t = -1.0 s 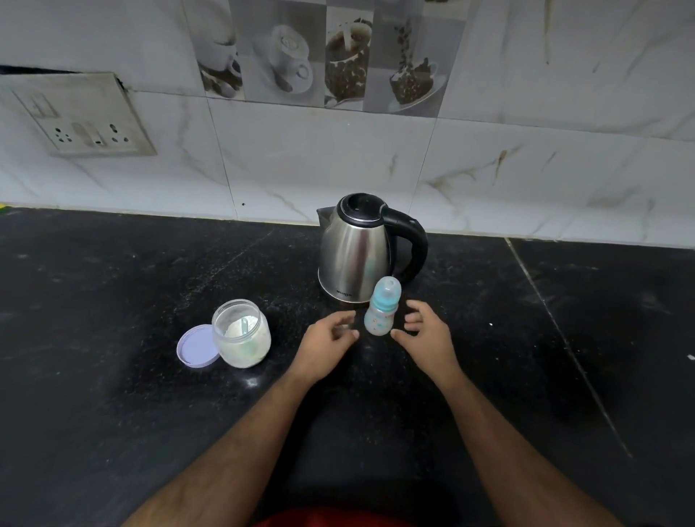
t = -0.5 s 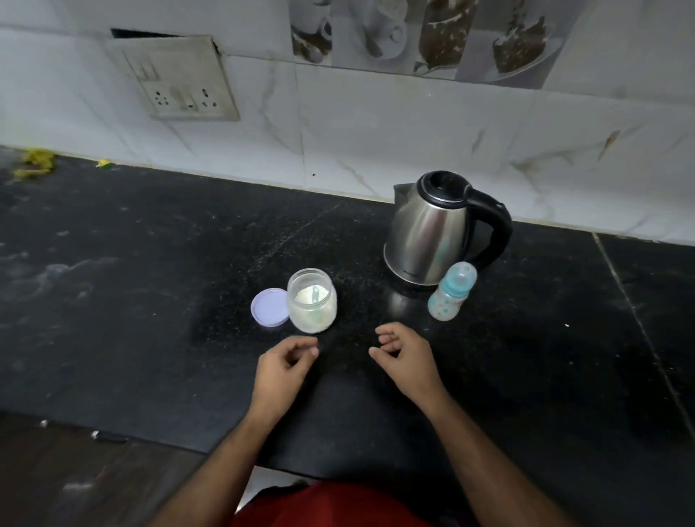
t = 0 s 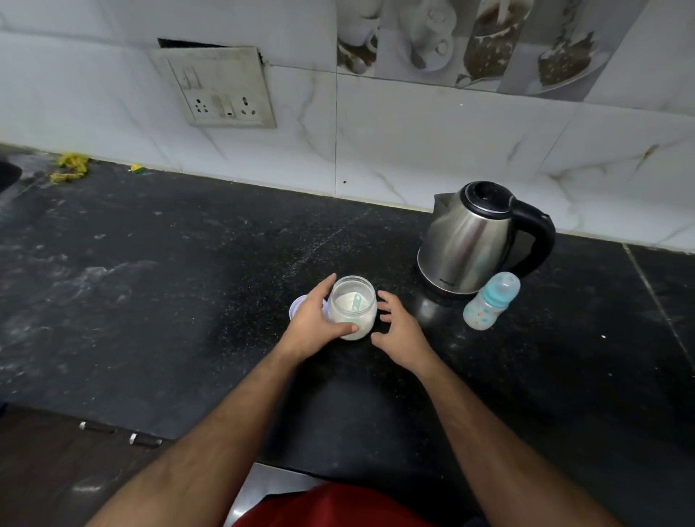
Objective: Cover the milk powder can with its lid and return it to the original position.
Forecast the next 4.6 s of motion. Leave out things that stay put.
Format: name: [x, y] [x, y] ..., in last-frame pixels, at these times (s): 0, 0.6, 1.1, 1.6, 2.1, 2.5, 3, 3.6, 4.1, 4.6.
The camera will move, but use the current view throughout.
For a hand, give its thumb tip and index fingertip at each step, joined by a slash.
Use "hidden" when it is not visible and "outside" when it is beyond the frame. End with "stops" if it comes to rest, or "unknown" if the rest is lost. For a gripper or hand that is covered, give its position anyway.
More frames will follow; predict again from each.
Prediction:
clear milk powder jar: [352, 309] [376, 305] [407, 302] [414, 312] [409, 316] [405, 325] [394, 339] [390, 338] [409, 319] [425, 319]
lavender round lid: [301, 308] [301, 308] [301, 308] [320, 312] [378, 248] [408, 283] [403, 295] [398, 292] [414, 279] [431, 279]
left hand: [355, 331]/[333, 279] [390, 302]/[365, 272] [347, 282]/[334, 271] [328, 330]/[317, 286] [376, 240]/[369, 242] [411, 291]/[413, 259] [420, 283]/[434, 282] [401, 287]/[418, 270] [434, 269]/[428, 255] [437, 280]/[429, 250]
right hand: [374, 339]/[380, 293] [352, 350]/[394, 281] [378, 331]/[425, 286] [385, 343]/[430, 295] [386, 347]/[424, 295] [381, 352]/[418, 295] [372, 363]/[405, 305] [379, 366]/[391, 310] [380, 345]/[427, 289] [397, 348]/[442, 287]

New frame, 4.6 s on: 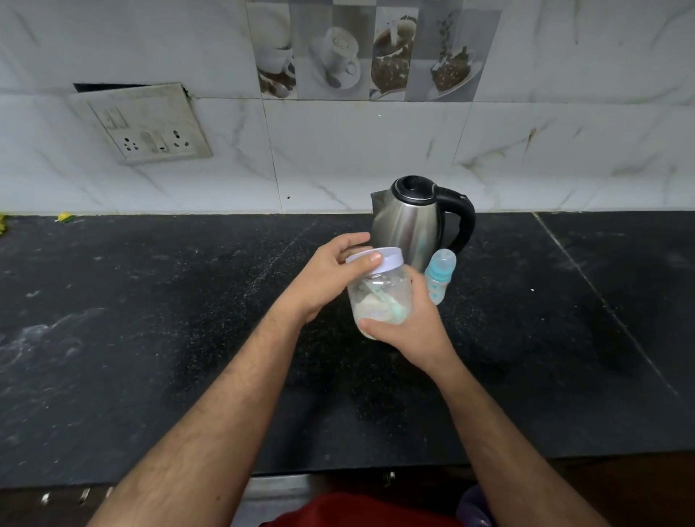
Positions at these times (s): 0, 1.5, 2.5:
clear milk powder jar: [380, 298] [384, 339] [389, 291]
lavender round lid: [376, 259] [383, 305] [401, 253]
left hand: [381, 259]/[372, 238] [378, 340]/[369, 300] [388, 297]/[377, 266]
right hand: [360, 326]/[389, 267] [374, 357]/[392, 305] [384, 304]/[401, 269]

